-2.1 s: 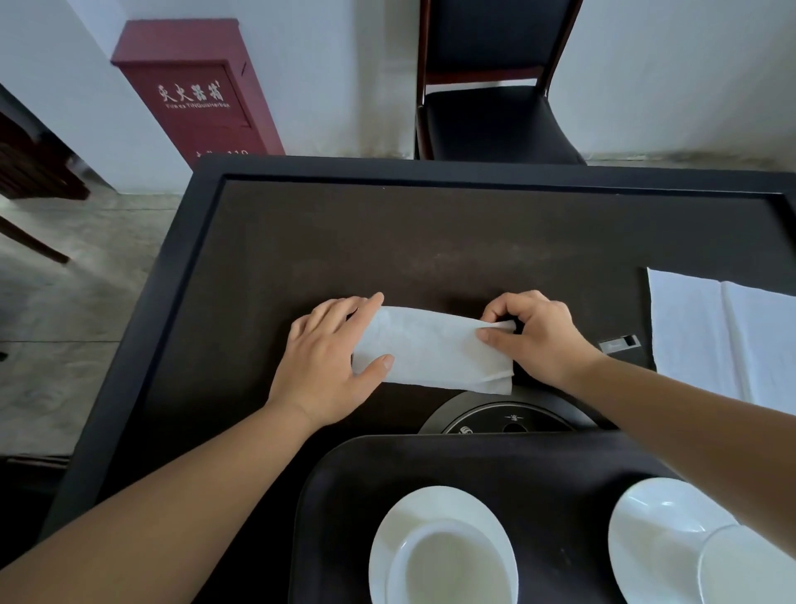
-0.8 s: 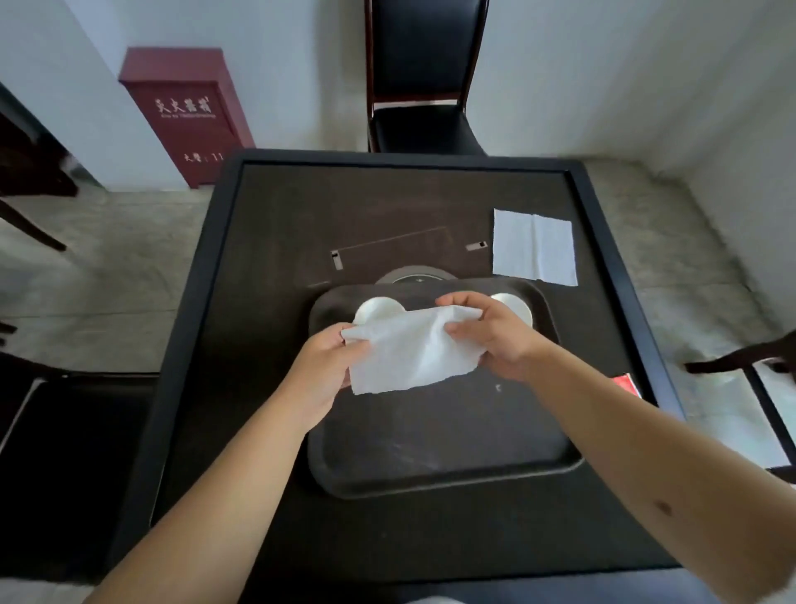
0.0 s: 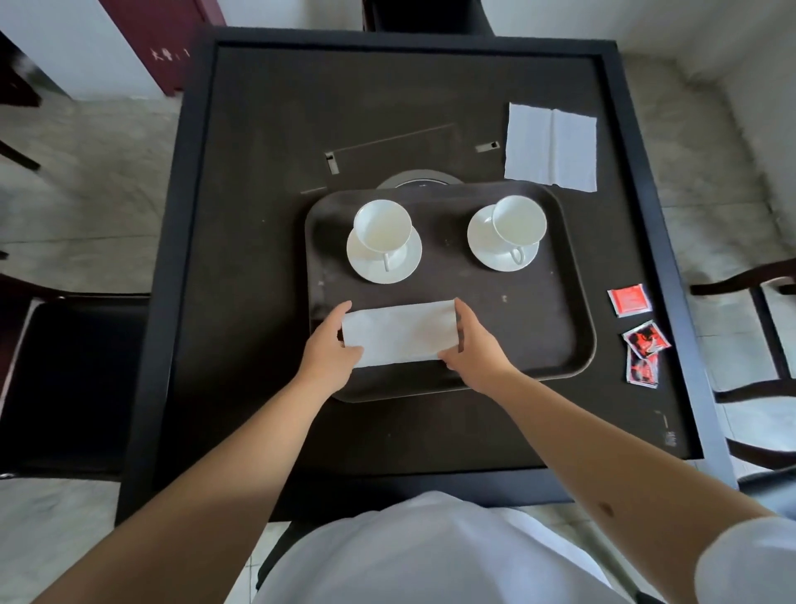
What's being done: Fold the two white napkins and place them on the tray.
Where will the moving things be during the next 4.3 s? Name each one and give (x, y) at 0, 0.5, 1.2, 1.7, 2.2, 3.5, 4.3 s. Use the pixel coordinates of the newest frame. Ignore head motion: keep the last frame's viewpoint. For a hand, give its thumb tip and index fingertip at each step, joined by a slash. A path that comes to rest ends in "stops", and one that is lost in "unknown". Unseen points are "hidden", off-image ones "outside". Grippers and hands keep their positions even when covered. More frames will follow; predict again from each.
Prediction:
white paper napkin: (551, 147) (551, 147) (551, 147) (551, 147) (551, 147) (547, 142) (533, 131)
left hand: (357, 346)/(346, 299) (345, 362)/(347, 327) (348, 401)/(346, 386) (337, 402)/(346, 379) (512, 348)/(494, 295) (525, 157)/(534, 130) (520, 148)/(522, 128)
right hand: (438, 348)/(455, 299) (448, 371)/(448, 354) (467, 395)/(467, 377) (465, 407)/(461, 375) (558, 341)/(563, 293) (554, 160)/(563, 149) (551, 142)/(571, 127)

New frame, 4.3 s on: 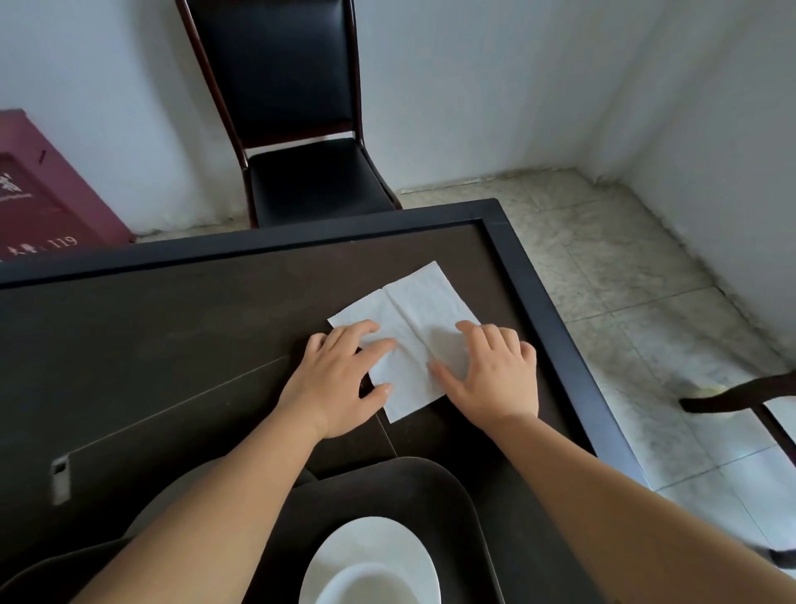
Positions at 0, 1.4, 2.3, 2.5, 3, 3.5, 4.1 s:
white paper napkin: (410, 339) (412, 339) (416, 374) (413, 377) (405, 377) (391, 371) (409, 393)
left hand: (387, 382)/(391, 341) (387, 385)/(395, 354) (374, 344)/(364, 314) (369, 346)/(358, 356) (351, 338)/(354, 333) (349, 328)/(343, 322) (363, 353)/(366, 363)
right hand: (435, 359)/(461, 327) (458, 297)/(452, 292) (485, 329)/(476, 319) (471, 339)/(462, 321) (450, 351)/(442, 362) (436, 357)/(434, 361) (448, 411)/(458, 383)

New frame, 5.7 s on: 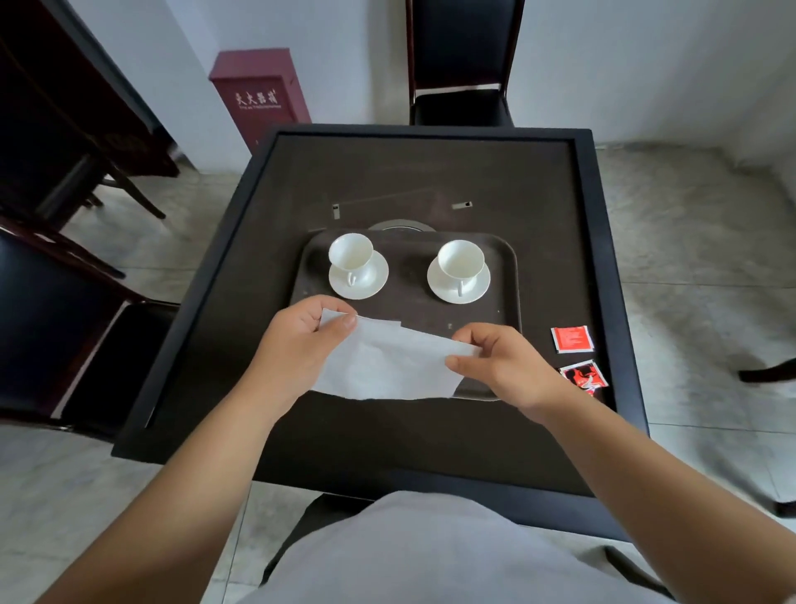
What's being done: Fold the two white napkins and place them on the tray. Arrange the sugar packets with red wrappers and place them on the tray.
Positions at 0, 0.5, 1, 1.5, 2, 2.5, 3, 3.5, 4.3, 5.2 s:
white paper napkin: (392, 362) (359, 373) (353, 353) (355, 342) stops
left hand: (351, 314)/(358, 315) (311, 343)/(314, 337) (308, 331)/(313, 331) (313, 325)/(314, 316) (309, 330)/(308, 317) (318, 373)/(319, 360) (320, 401)/(326, 353) (363, 418)/(367, 343) (548, 423)/(548, 368) (590, 375)/(592, 374)
right hand: (444, 358)/(451, 363) (395, 358)/(392, 357) (386, 347)/(384, 343) (397, 336)/(397, 331) (395, 338)/(400, 324) (364, 378)/(376, 364) (354, 415)/(372, 359) (370, 433)/(423, 372) (552, 446)/(588, 397) (587, 403)/(587, 385)

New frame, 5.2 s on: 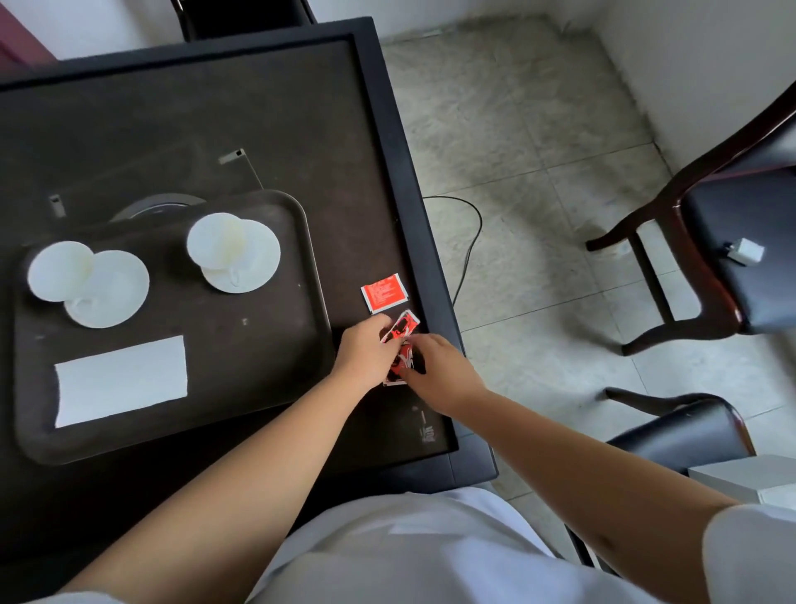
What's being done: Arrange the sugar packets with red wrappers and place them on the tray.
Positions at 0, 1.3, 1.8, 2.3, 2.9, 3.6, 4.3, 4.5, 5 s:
red sugar packet: (400, 329) (322, 389) (314, 394) (307, 396) hidden hidden hidden hidden hidden
red sugar packet: (398, 366) (398, 366) (394, 371) (340, 384) (320, 382) (314, 364) (296, 362) (301, 366) hidden
red sugar packet: (384, 293) (384, 293) (384, 293) (384, 293) (384, 293) (378, 294) (368, 299) (339, 343) (309, 375)
left hand: (401, 334)/(401, 333) (313, 396)/(317, 398) (310, 395)/(312, 383) (322, 402)/(330, 387) (314, 386)/(322, 372) (307, 366)/(310, 357) (293, 364)/(291, 356) (300, 368)/(303, 360) (294, 384)/(298, 376)
right hand: (400, 367)/(402, 344) (404, 337)/(403, 330) (397, 369)/(400, 359) (337, 373)/(333, 366) (332, 356)/(327, 367) (368, 299)/(383, 288) (387, 305)/(384, 312) (366, 342)/(359, 350) (334, 372)/(336, 389)

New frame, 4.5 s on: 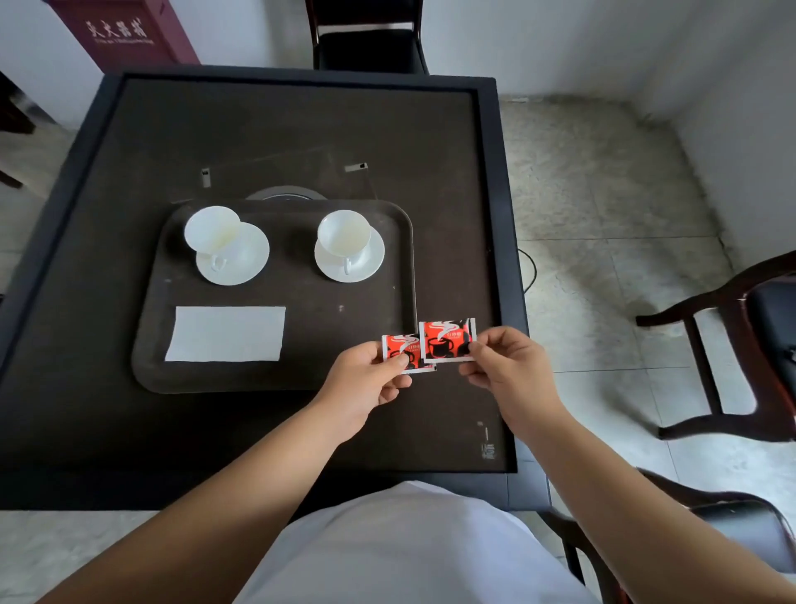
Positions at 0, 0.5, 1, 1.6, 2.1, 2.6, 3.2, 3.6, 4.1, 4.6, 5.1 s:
red sugar packet: (446, 340) (416, 362) (401, 382) (351, 364) (340, 342) (347, 333) stops
left hand: (405, 355)/(407, 349) (403, 365)/(405, 360) (389, 384)/(395, 372) (341, 359)/(341, 343) (327, 339)/(327, 336) (333, 331)/(328, 328) (332, 332)/(329, 327) (323, 327)/(308, 286) (320, 335)/(291, 256) (336, 283)/(307, 224) (353, 263)/(321, 215)
right hand: (471, 344)/(471, 348) (442, 363)/(442, 378) (419, 373)/(419, 356) (363, 359)/(359, 348) (350, 336)/(355, 327) (359, 330)/(366, 322) (357, 330)/(368, 324) (344, 331)/(366, 286) (320, 356)/(356, 266) (339, 295)/(363, 224) (366, 250)/(332, 205)

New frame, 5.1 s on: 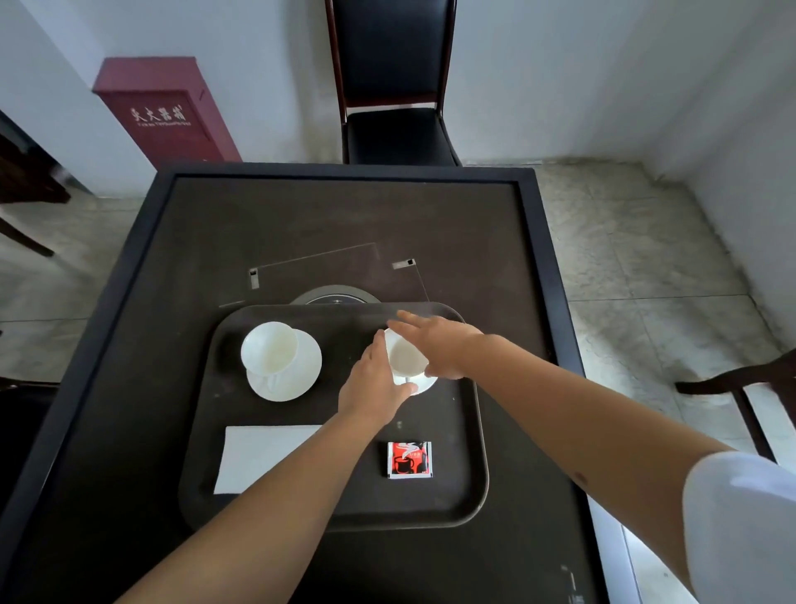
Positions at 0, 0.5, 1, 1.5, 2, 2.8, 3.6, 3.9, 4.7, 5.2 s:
left hand: (417, 382)/(381, 329) (398, 372)/(378, 370) (393, 365)/(379, 351) (387, 364)/(388, 340) (386, 360)/(386, 336) (405, 526)/(366, 429) (238, 518)/(225, 464) (204, 471)/(204, 425) (271, 369)/(262, 344) (264, 368)/(258, 350)
right hand: (430, 366)/(392, 318) (406, 389)/(413, 329) (442, 347)/(438, 340) (444, 353)/(436, 349) (442, 355)/(435, 349) (400, 528)/(426, 418) (295, 505)/(312, 459) (257, 470)/(280, 430) (282, 362)/(253, 318) (291, 369)/(261, 316)

